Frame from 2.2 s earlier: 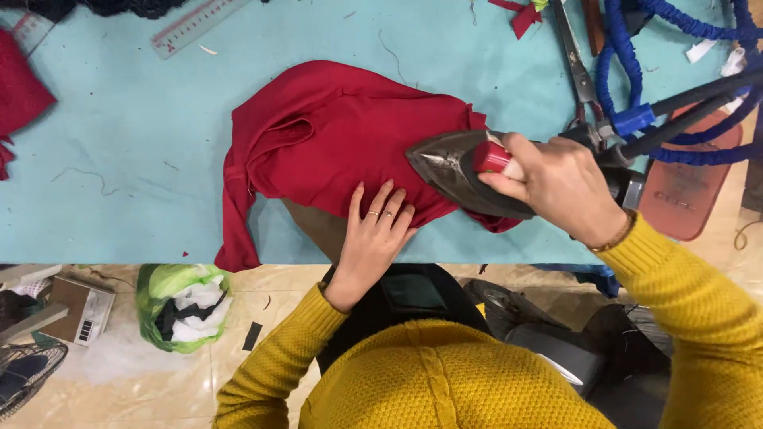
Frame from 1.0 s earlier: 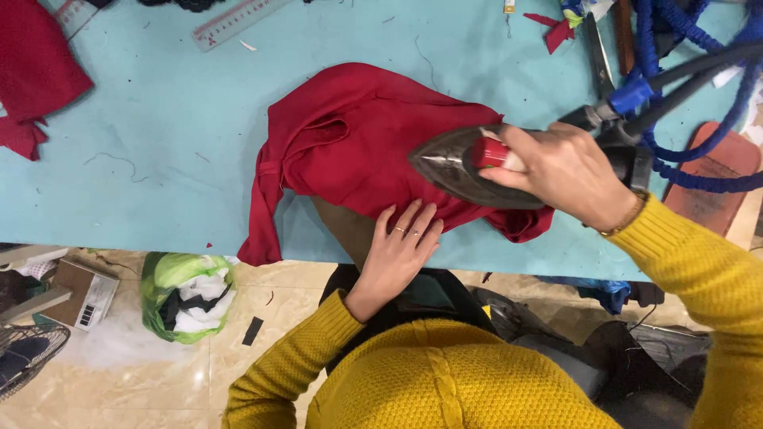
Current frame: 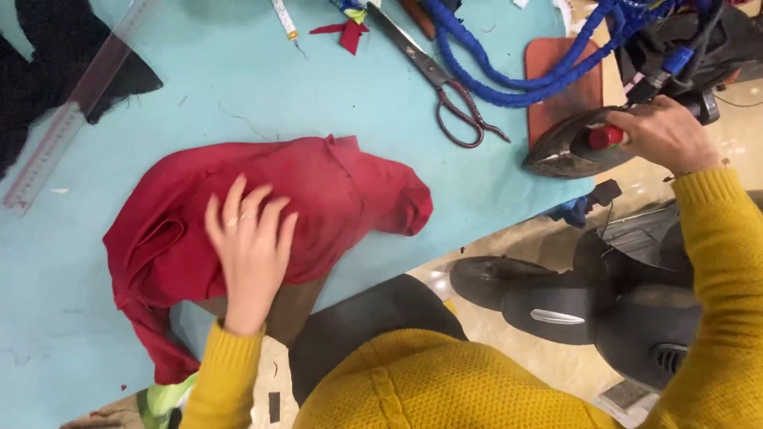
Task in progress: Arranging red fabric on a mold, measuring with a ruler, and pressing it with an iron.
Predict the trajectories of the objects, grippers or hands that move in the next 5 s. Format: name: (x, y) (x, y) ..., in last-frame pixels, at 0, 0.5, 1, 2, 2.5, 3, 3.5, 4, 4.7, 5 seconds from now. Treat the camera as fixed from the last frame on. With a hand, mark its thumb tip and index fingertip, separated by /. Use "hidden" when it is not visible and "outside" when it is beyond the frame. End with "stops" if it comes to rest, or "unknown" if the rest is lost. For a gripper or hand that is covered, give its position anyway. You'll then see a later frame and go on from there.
red garment: (265, 214) (251, 203) (249, 214) (196, 233) (192, 238) (172, 252) (192, 244) (126, 153) (214, 231) (206, 236)
steam iron with red handle: (594, 142) (595, 130) (531, 168) stops
left hand: (292, 210)/(285, 199) (337, 140)/(328, 140) (246, 192)/(230, 161) (261, 279)/(248, 264) (231, 272)/(228, 274) (53, 274)/(59, 276) (88, 281)/(78, 266) outside (232, 302)/(214, 290) (328, 282)/(314, 247)
right hand: (612, 129)/(614, 122) (531, 156)/(531, 103) (362, 159)/(356, 146) (349, 177)/(341, 160) (374, 189)/(376, 167) (416, 156)/(415, 142) (389, 148)/(394, 144) (458, 24)/(462, 31) (486, 144)/(495, 138) (372, 147)/(370, 135)

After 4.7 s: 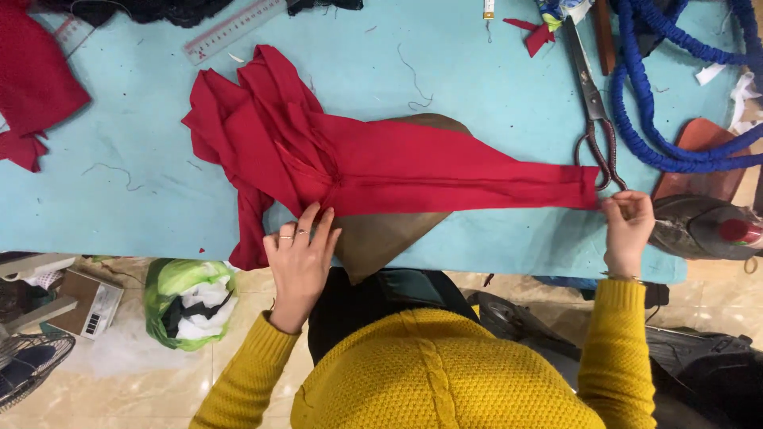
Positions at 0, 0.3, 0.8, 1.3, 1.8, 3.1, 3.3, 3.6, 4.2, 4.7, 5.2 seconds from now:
red garment: (340, 157) (337, 159) (339, 157) (342, 153) (345, 149) (351, 148) (350, 149) (355, 149) (347, 151) (341, 158) (340, 154)
left hand: (339, 225)/(331, 207) (425, 248)/(433, 211) (430, 256)/(453, 216) (408, 208)/(404, 178) (411, 217)/(410, 190) (365, 174)/(367, 166) (354, 172)/(355, 164) (353, 170)/(354, 165) (343, 162)/(347, 160) (441, 248)/(454, 208) (441, 256)/(455, 221)
right hand: (607, 196)/(621, 194) (515, 149)/(520, 137) (468, 112)/(483, 120) (468, 179)/(467, 168) (468, 208)/(474, 203) (500, 171)/(497, 175) (502, 170)/(498, 175) (507, 171)/(501, 172) (515, 172)/(506, 173) (494, 148)/(494, 141) (482, 128)/(492, 132)

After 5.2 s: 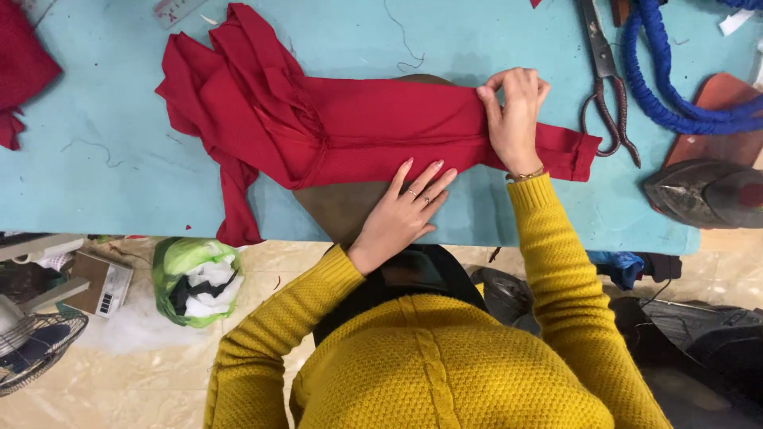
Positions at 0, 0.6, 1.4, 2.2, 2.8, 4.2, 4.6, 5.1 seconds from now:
red garment: (324, 122) (325, 120) (328, 121) (319, 118) (292, 127) (303, 123) (308, 122) (284, 113)
steam iron with red handle: (712, 194) (712, 194) (712, 194) (725, 198) (466, 153) (547, 167) (539, 174) (411, 134)
left hand: (434, 228)/(448, 190) (402, 179)/(390, 147) (443, 196)/(446, 157) (372, 167)/(361, 132) (299, 138)/(282, 117) (279, 132)/(268, 116) stops
right hand: (477, 88)/(488, 92) (466, 158)/(475, 144) (464, 183)/(473, 133) (723, 203)/outside (456, 167)/(468, 128) (540, 177)/(572, 144) (529, 186)/(559, 141) (380, 156)/(413, 121)

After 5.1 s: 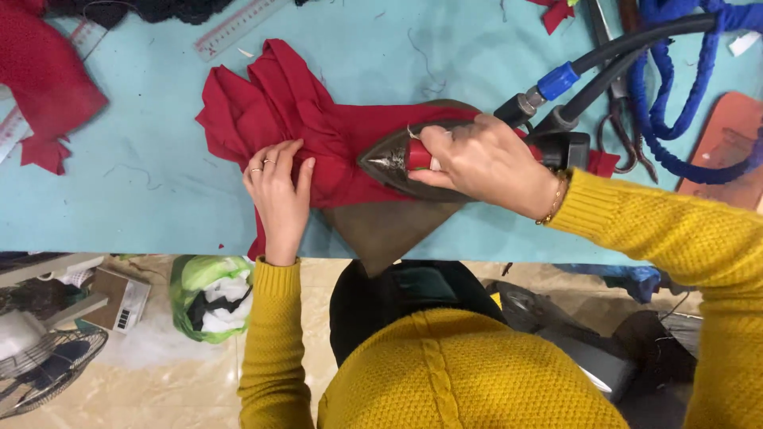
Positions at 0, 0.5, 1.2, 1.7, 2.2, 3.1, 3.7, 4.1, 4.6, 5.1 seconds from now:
red garment: (316, 141) (336, 143) (379, 151) (387, 148) (375, 152) (334, 158) (333, 157) (335, 153) (322, 158) (296, 170)
steam iron with red handle: (441, 160) (505, 173) (713, 232) (749, 207) (743, 207) (743, 207) (743, 207) (743, 207) (749, 200) (482, 172)
left hand: (312, 161)/(303, 145) (332, 165)/(326, 144) (426, 209)/(428, 166) (385, 144)/(381, 118) (385, 133)/(382, 135) (336, 181)/(315, 137) (396, 211)/(391, 163) (365, 211)/(348, 163) (356, 222)/(330, 179) (346, 224)/(314, 185)
right hand: (414, 181)/(444, 148) (483, 194)/(513, 161) (731, 234)/(743, 209) (759, 206)/outside (601, 158)/(611, 156) (560, 115)/(560, 105) (522, 139)/(532, 109) (566, 182)/(588, 141) (743, 201)/outside (487, 184)/(502, 145)

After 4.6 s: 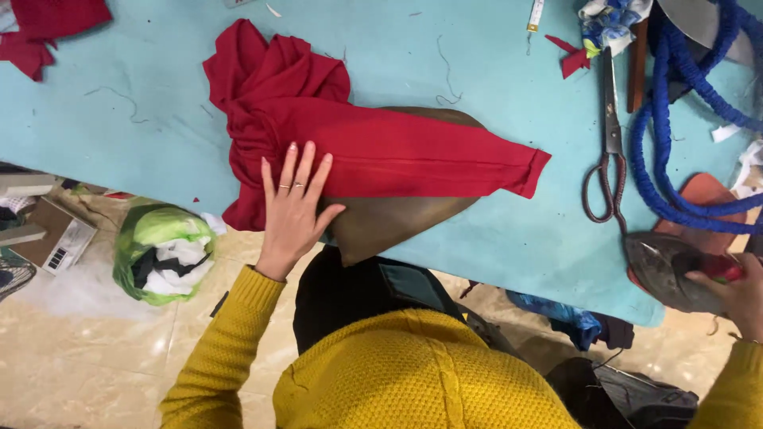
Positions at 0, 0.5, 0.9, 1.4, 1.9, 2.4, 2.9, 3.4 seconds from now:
red garment: (328, 133) (298, 139) (288, 139) (302, 137) (342, 140) (336, 141) (333, 160) (338, 164)
steam iron with red handle: (691, 273) (482, 186) (416, 169) (482, 181) (610, 267) (691, 279) (675, 292) (675, 292)
left hand: (346, 206)/(331, 157) (334, 206)/(313, 158) (319, 199)/(297, 155) (309, 198)/(285, 152) (278, 159)/(237, 131) (236, 137)/(233, 134) (321, 226)/(329, 224) (333, 167)/(340, 151)
right hand: (686, 273)/(721, 259) (482, 199)/(505, 166) (404, 187)/(432, 158) (472, 190)/(504, 168) (592, 273)/(621, 256) (705, 287)/(717, 269) (518, 205)/(526, 163) (374, 162)/(384, 148)

